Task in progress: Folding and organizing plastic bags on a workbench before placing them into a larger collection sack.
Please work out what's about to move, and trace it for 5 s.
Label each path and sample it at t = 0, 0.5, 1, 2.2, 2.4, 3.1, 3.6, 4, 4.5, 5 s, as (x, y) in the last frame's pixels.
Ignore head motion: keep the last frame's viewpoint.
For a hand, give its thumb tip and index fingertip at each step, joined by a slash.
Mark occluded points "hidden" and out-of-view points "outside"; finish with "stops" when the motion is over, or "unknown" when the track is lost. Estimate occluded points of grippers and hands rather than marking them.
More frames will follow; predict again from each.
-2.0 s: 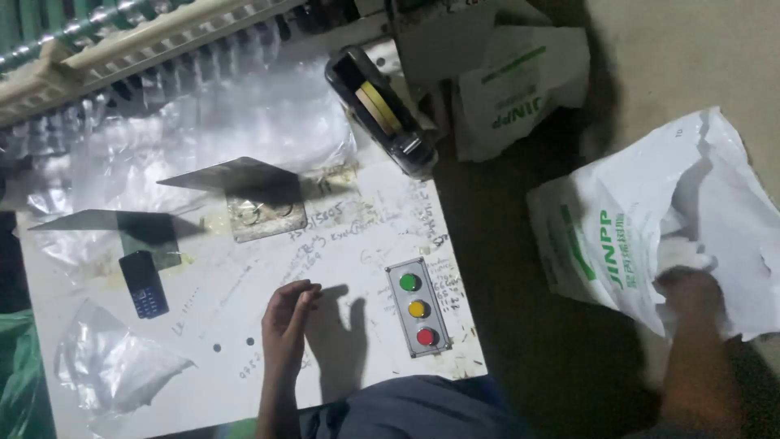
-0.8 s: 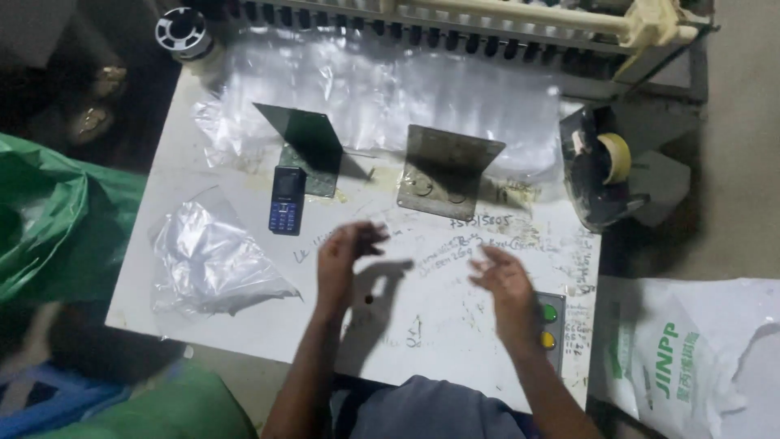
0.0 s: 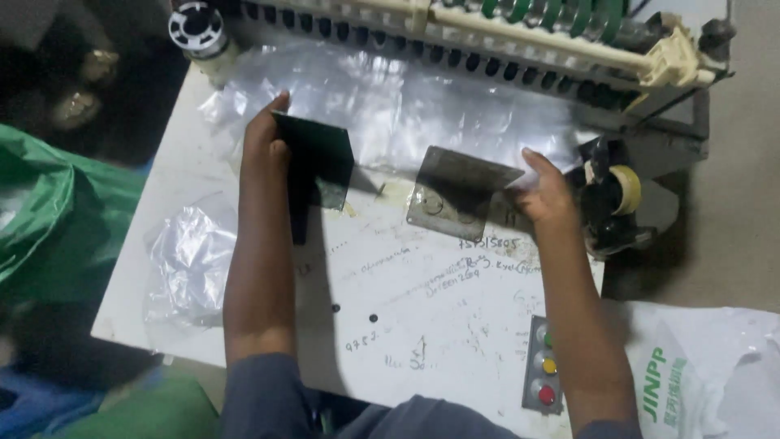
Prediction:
stack of clear plastic bags: (487, 128) (676, 208) (575, 328) (493, 343) (458, 327) (491, 327) (502, 339) (495, 335) (504, 342) (501, 348)
stack of clear plastic bags: (323, 98) (324, 179) (409, 284) (411, 293) stops
single clear plastic bag: hidden hidden hidden hidden hidden (210, 270) (246, 270) (242, 262) (241, 258) (250, 275)
crumpled clear plastic bags: (193, 266) (193, 266) (193, 266) (193, 266) (193, 266) (208, 266) (240, 263) (230, 251) (228, 248) (230, 257)
left hand: (282, 90)/(289, 104) (318, 224)/(315, 226) (401, 293)/(355, 257) (446, 359)/(416, 323) (447, 353)/(444, 348) (211, 306)/(178, 321) (244, 287)/(225, 303) (245, 284)/(215, 308) (265, 281)/(262, 296) (291, 295)/(286, 295)
right hand: (522, 152)/(527, 154) (662, 239)/(683, 239) (667, 392)/(641, 321) (493, 383)/(499, 357) (468, 397)/(471, 364) (474, 365)/(478, 339) (487, 351)/(497, 336) (480, 351)/(495, 337) (479, 350)/(495, 336) (482, 352)/(495, 348)

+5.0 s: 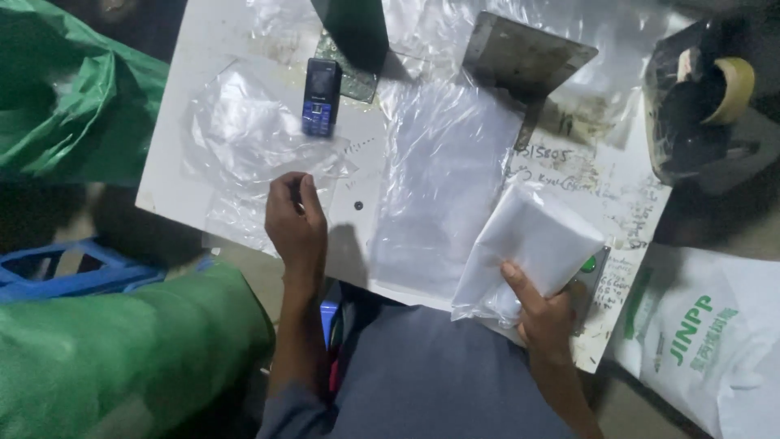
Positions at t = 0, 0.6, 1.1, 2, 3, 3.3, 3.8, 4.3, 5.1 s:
stack of clear plastic bags: (526, 254) (526, 262) (480, 253) (454, 267) (495, 282) (462, 270) (462, 270) (462, 270) (470, 275)
stack of clear plastic bags: (441, 183) (441, 183) (441, 183) (441, 183) (441, 183) (446, 177) (501, 263) (468, 339) (456, 232)
single clear plastic bag: (268, 152) (298, 151) (417, 251) (382, 250) (495, 284) (462, 271) stops
crumpled clear plastic bags: (250, 134) (265, 135) (268, 154) stops
left hand: (308, 175)/(303, 175) (326, 157)/(320, 164) (422, 227)/(425, 235) (438, 237)/(440, 237) (456, 250)/(448, 234) (429, 183)/(389, 170) (434, 327)/(431, 295) (437, 319)/(398, 325) (439, 249)/(426, 219)
right hand: (504, 252)/(519, 253) (501, 272)/(517, 266) (458, 267)/(477, 255) (463, 293)/(467, 253) (548, 275)/(544, 261) (507, 215)/(533, 191) (522, 265)/(522, 247) (482, 327)/(453, 300) (463, 283)/(476, 260)

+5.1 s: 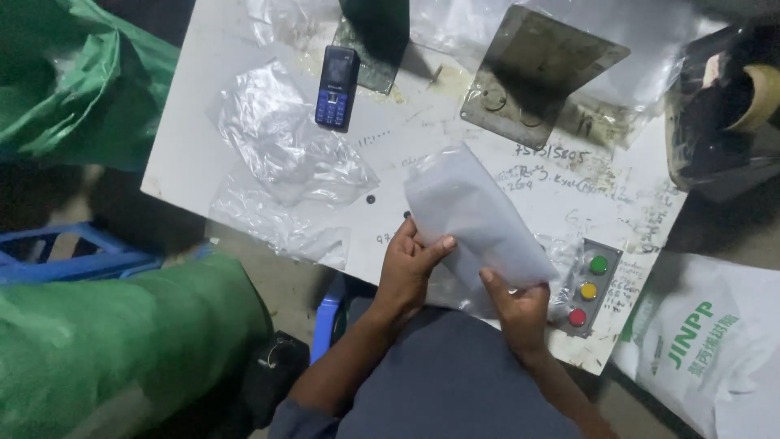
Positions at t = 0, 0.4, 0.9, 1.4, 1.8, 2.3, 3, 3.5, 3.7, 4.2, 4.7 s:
stack of clear plastic bags: (483, 270) (485, 273) (484, 244) (469, 223) (486, 241) (496, 252) (454, 285) (502, 261) (486, 221) (493, 219) (480, 256)
stack of clear plastic bags: (478, 226) (598, 213) (491, 222) (471, 205) (479, 228) (487, 250) (453, 276) (509, 258) (496, 218) (503, 217) hidden
single clear plastic bag: (542, 278) (491, 273) hidden hidden hidden hidden hidden hidden hidden hidden hidden
single clear plastic bag: hidden hidden hidden hidden (278, 139) (279, 149) (378, 215) (441, 203) (491, 214) (508, 224) (489, 258)
left hand: (458, 243)/(444, 212) (459, 265)/(457, 228) (465, 240)/(462, 208) (466, 229)/(459, 188) (445, 246)/(407, 194) (319, 170)/(315, 182) (443, 238)/(426, 233) (464, 202)/(459, 203) (525, 263)/(523, 254) (572, 310)/(570, 298) (514, 214)/(529, 184)
right hand: (477, 278)/(491, 256) (580, 249)/(607, 235) (499, 245)/(511, 219) (494, 206)/(537, 196) (491, 260)/(508, 237) (511, 310)/(524, 254) (481, 276)/(465, 237) (519, 270)/(523, 252) (524, 263)/(526, 247) (527, 260)/(527, 239) (526, 228)/(542, 201)

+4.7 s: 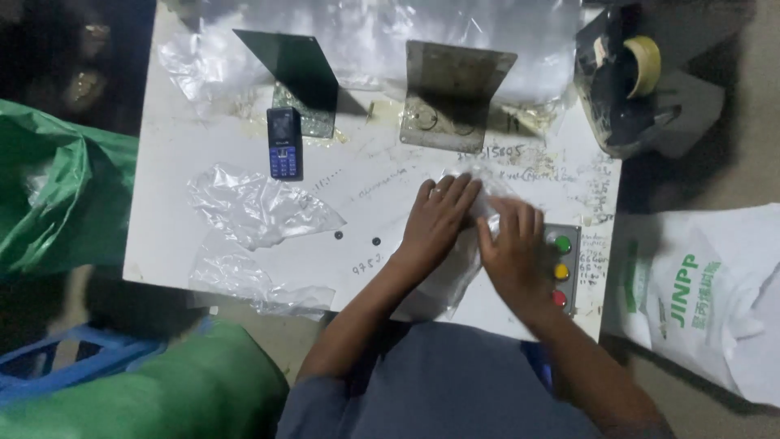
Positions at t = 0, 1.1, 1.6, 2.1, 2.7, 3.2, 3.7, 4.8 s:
stack of clear plastic bags: (448, 262) (451, 277) (452, 277) (436, 238) (443, 223) (484, 240) (516, 232) (517, 232)
single clear plastic bag: (448, 262) (452, 276) (452, 277) (438, 240) (444, 224) (484, 240) (513, 233) (517, 232)
left hand: (469, 216)/(473, 186) (437, 235)/(433, 231) (443, 242)/(436, 234) (446, 263)/(441, 272) (471, 263)/(466, 269) (474, 249)/(456, 249) (260, 283)/(257, 288) (253, 203)/(225, 212)
right hand: (479, 226)/(484, 198) (452, 243)/(453, 225) (459, 236)/(456, 209) (666, 82)/(663, 113) (623, 177)/(608, 198) (486, 244)/(509, 218) (506, 216)/(532, 201) (422, 268)/(426, 246)

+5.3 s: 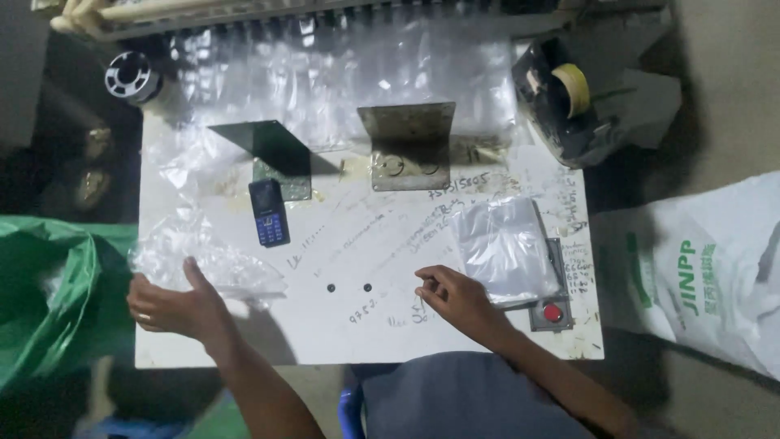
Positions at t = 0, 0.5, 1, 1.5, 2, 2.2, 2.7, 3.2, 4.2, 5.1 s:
crumpled clear plastic bags: (201, 256) (185, 273) stops
stack of clear plastic bags: (433, 79) (433, 79) (419, 90) (574, 36) (490, 124) (425, 271) (447, 345) (461, 363) (424, 301) (318, 343)
stack of clear plastic bags: (268, 88) (268, 88) (259, 100) (111, 111) (370, 245) (361, 223) stops
single clear plastic bag: hidden hidden hidden hidden hidden hidden hidden hidden (196, 305) (249, 345)
left hand: (189, 259)/(144, 274) (189, 173)/(216, 179) (179, 102)/(219, 142) (149, 148)/(155, 153) (337, 227)/(304, 209) (372, 293)/(294, 261) (399, 353)/(397, 387) (430, 397)/(424, 382) (398, 327)/(390, 313) (250, 385)/(251, 382)
right hand: (421, 291)/(419, 275) (521, 137)/(509, 142) (467, 62)/(469, 86) (553, 68)/(583, 65) (542, 140)/(580, 99) (491, 356)/(482, 344) (461, 333)/(450, 305) (463, 267)/(481, 235) (419, 344)/(429, 288) (295, 363)/(298, 343)

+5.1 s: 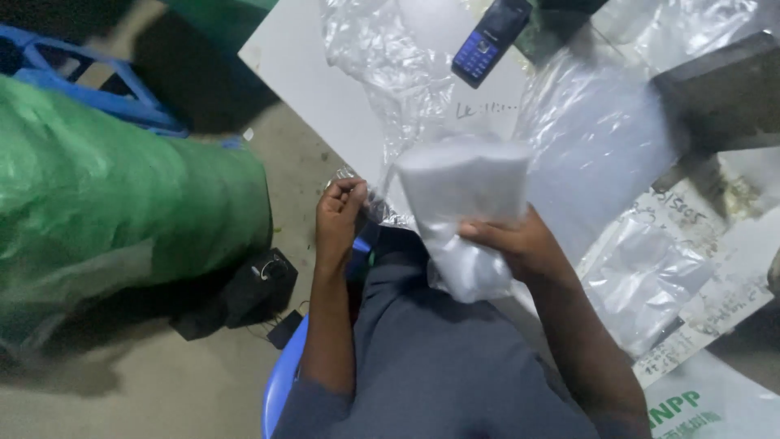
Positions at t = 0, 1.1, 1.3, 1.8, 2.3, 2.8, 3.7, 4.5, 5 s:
stack of clear plastic bags: (463, 213) (535, 266) (560, 262) (557, 253) (558, 228) (554, 270) (554, 270) (560, 267) (563, 265)
stack of clear plastic bags: (597, 152) (597, 152) (597, 152) (597, 152) (597, 152) (597, 152) (552, 313) (562, 229) (720, 246)
single clear plastic bag: (396, 152) (399, 154) (492, 198) (532, 209) (566, 236) (557, 272) (557, 272) (565, 269) (569, 266)
left hand: (360, 184)/(360, 181) (415, 187)/(399, 192) (525, 204)/(509, 215) (595, 256)/(586, 255) (647, 338)/(640, 326) (590, 158)/(536, 123) (512, 301)/(488, 306) (549, 242)/(531, 196) (529, 241)/(529, 234)
right hand: (458, 219)/(462, 200) (523, 285)/(536, 266) (553, 270)/(562, 260) (562, 301)/(564, 255) (591, 297)/(551, 297) (660, 264)/(683, 248) (591, 322)/(576, 281) (549, 274)/(553, 261) (687, 267)/(704, 264)

